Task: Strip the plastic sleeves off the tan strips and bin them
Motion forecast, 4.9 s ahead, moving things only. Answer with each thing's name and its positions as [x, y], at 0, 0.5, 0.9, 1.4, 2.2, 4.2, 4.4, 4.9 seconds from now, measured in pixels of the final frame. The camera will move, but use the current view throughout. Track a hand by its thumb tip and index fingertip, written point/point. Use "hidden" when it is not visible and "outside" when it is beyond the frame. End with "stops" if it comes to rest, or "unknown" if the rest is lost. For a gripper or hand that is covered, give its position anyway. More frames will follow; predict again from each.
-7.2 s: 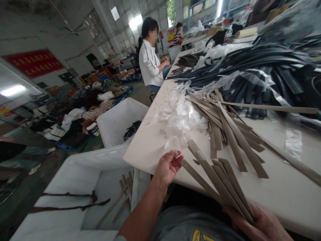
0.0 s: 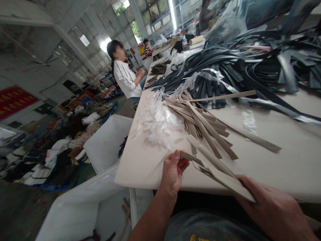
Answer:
bundle of tan strips: [227, 179] [228, 184] [226, 184] [227, 171] [214, 158] hidden hidden hidden
tan strip: [201, 163] [199, 165] [198, 164] [193, 162] [185, 154] hidden hidden hidden
clear plastic sleeve: [181, 147] [174, 148] [176, 149] [177, 147] [186, 155] hidden hidden hidden
left hand: [178, 150]/[182, 153] [169, 146]/[175, 147] [171, 147]/[176, 148] [183, 151]/[186, 153] [180, 147]/[181, 145] [113, 179]/[117, 177] unknown
right hand: [236, 185]/[234, 181] [235, 192]/[233, 183] [234, 190]/[230, 183] [215, 179]/[214, 187] [202, 168]/[203, 173] unknown

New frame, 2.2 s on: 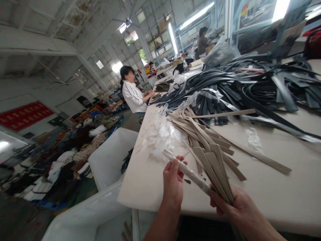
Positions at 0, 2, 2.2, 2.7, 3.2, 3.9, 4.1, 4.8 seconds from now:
bundle of tan strips: [220, 179] hidden hidden hidden [257, 167] [206, 165] [226, 162] [253, 210]
tan strip: hidden hidden hidden hidden hidden [182, 157] [193, 153] [217, 179]
clear plastic sleeve: hidden hidden hidden hidden [175, 152] [198, 179] [197, 176] [196, 154]
left hand: [183, 166]/[185, 164] [117, 198]/[120, 196] unknown

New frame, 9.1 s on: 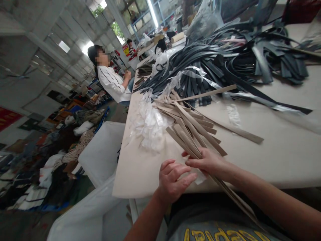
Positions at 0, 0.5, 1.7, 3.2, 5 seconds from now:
bundle of tan strips: [198, 154] [195, 157] [222, 164] [214, 162] hidden
tan strip: hidden hidden [200, 159] [186, 153] hidden
clear plastic sleeve: [198, 177] [196, 178] [177, 145] [186, 153] hidden
left hand: [189, 176]/[196, 176] [196, 177]/[201, 182] [173, 144]/[174, 147] [184, 153]/[189, 151] [105, 182]/[107, 180]
right hand: [185, 161]/[183, 158] [189, 164]/[187, 163] [215, 176]/[223, 191] [206, 174]/[214, 190] unknown

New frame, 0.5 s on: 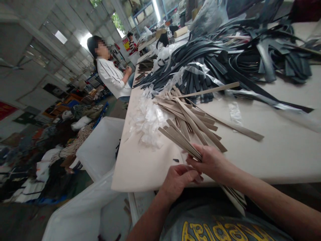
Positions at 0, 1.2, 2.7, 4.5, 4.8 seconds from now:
bundle of tan strips: [196, 153] [222, 160] [214, 157] hidden [220, 142]
tan strip: hidden [200, 154] [186, 148] hidden hidden
clear plastic sleeve: [196, 173] [177, 141] [186, 148] hidden hidden
left hand: [197, 172]/[201, 177] [174, 139]/[175, 142] [185, 148]/[190, 147] [104, 176]/[106, 174] [156, 142]/[156, 142]
right hand: [189, 159]/[188, 158] [215, 170]/[222, 185] [206, 169]/[213, 184] unknown

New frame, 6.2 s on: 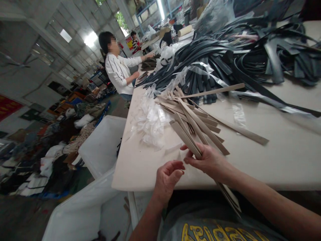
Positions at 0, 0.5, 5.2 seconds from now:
bundle of tan strips: [197, 151] [214, 153] [215, 140]
clear plastic sleeve: [183, 159] [170, 146] hidden
left hand: [182, 169]/[185, 165] [174, 148]/[174, 149] [163, 159]/[167, 160]
right hand: [186, 159]/[181, 152] [212, 163]/[212, 175] [210, 147]/[209, 152]

